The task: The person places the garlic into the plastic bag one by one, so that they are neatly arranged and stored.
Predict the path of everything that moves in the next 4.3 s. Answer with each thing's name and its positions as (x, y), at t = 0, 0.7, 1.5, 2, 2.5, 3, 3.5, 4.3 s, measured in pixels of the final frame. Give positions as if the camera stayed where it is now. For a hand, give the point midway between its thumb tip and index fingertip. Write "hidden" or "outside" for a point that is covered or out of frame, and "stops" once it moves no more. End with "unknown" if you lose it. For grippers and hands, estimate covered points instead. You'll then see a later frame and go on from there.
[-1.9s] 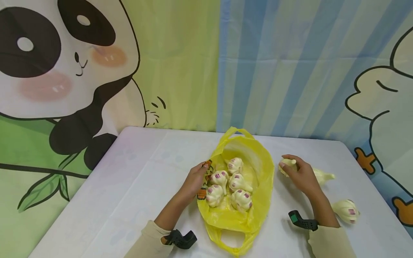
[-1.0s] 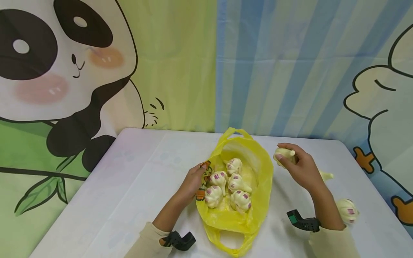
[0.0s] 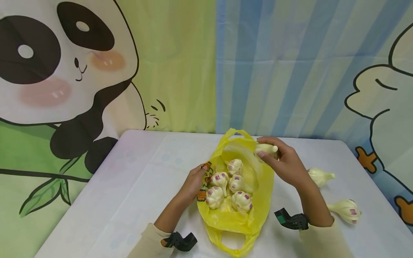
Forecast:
white garlic bulb: (265, 150) (243, 154) (240, 156) (250, 170) stops
right hand: (258, 148) (236, 154) (232, 155) (235, 156) (235, 156) (242, 154) (256, 156) (279, 172)

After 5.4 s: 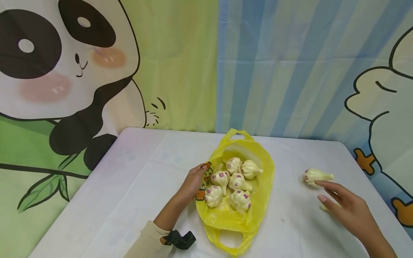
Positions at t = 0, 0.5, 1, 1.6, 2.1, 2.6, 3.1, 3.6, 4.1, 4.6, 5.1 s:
white garlic bulb: (324, 208) (324, 208) (324, 208) (341, 210) (339, 210) (328, 202) (314, 192) (294, 185) (277, 178) (258, 172) (244, 166)
right hand: (317, 189) (346, 195) (344, 205) (342, 208) (340, 206) (327, 198) (312, 188) (292, 181) (276, 177) (258, 172) (244, 166)

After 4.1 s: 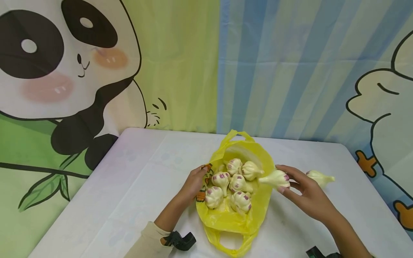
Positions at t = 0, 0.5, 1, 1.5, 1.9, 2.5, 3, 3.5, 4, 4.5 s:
white garlic bulb: (277, 179) (259, 173) (246, 168) (241, 165) (237, 161) (237, 157) (238, 154) (244, 154) stops
right hand: (277, 178) (259, 173) (244, 167) (241, 163) (236, 158) (234, 155) (237, 152) (243, 153) (242, 152) (248, 150)

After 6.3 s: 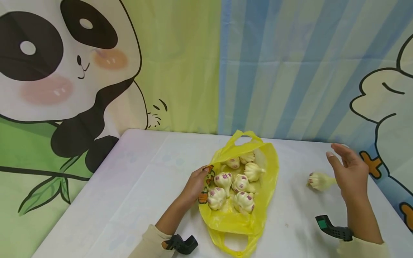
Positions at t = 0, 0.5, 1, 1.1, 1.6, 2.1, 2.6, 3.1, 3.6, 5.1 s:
white garlic bulb: (320, 181) (320, 181) (316, 181) (313, 180) (312, 179) (310, 177) (302, 169) (299, 164) (285, 160) (239, 162)
right hand: (332, 148) (335, 158) (315, 167) (312, 170) (312, 169) (310, 167) (302, 160) (296, 155) (279, 150) (232, 154)

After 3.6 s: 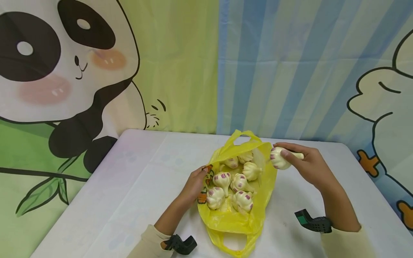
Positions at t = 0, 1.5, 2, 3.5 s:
white garlic bulb: (282, 158) (237, 161) (236, 165) (235, 170)
right hand: (277, 149) (230, 153) (229, 157) (228, 164)

